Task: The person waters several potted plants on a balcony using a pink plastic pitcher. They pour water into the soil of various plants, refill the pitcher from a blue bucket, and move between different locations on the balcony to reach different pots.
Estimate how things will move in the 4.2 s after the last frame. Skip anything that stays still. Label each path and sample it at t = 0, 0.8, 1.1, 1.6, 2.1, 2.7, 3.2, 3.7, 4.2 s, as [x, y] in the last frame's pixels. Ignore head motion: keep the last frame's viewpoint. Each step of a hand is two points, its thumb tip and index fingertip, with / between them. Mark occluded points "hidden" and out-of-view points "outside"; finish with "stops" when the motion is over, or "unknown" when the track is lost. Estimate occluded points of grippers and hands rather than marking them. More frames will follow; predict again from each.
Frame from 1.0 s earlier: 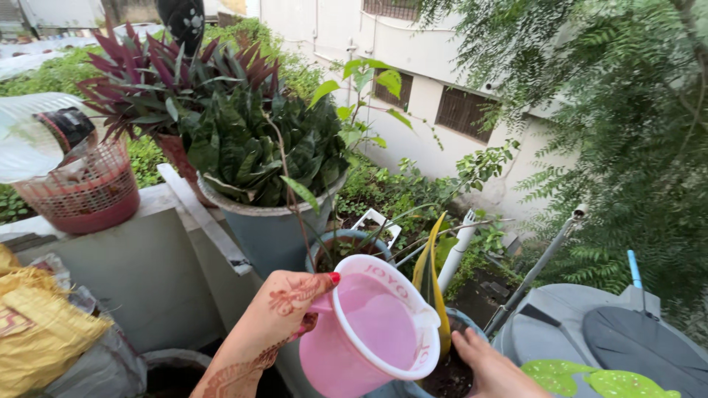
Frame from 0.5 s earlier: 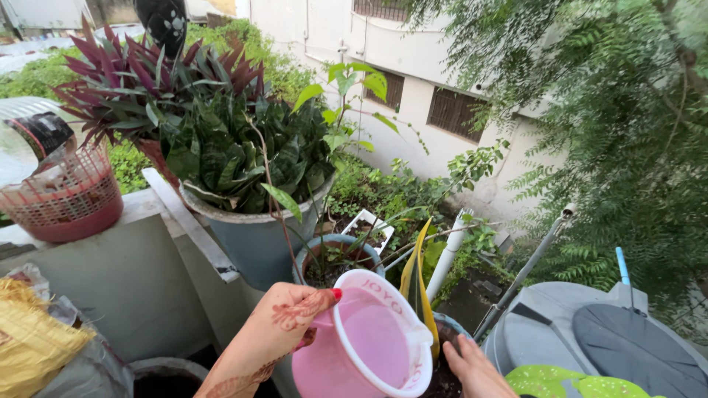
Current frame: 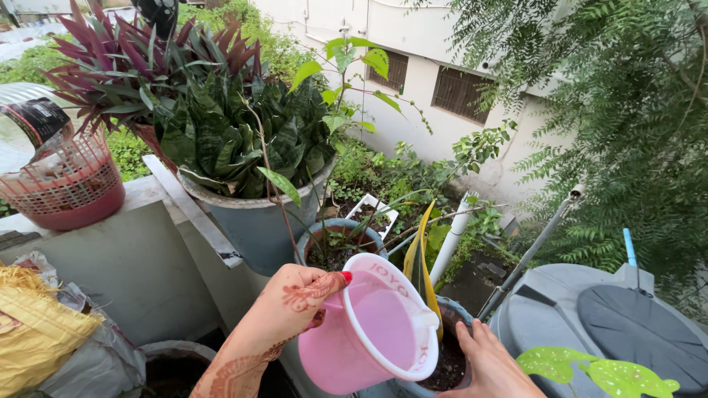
pink plastic pitcher with white rim: [367, 327] [343, 321] [359, 335] outside outside outside outside outside outside
left hand: [343, 274]/[348, 297] [287, 271]/[305, 286] [304, 275]/[327, 296] [415, 331]/[415, 372] [494, 364]/outside [514, 361]/outside [615, 397]/outside outside outside
right hand: outside/[462, 322] [481, 379]/[482, 312] outside/[547, 358] outside outside outside outside outside outside

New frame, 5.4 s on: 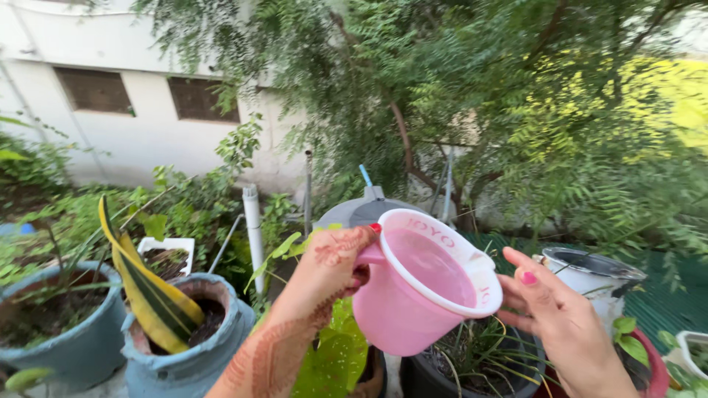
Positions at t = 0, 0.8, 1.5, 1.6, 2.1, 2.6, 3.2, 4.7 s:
pink plastic pitcher with white rim: [423, 282] [553, 349] outside outside outside outside outside outside
left hand: [369, 231]/[381, 247] [444, 268]/[465, 261] [674, 394]/[652, 323] [689, 394]/[665, 323] outside outside outside/[664, 382] outside/[578, 391]
right hand: [528, 275]/[508, 258] outside outside outside outside unknown

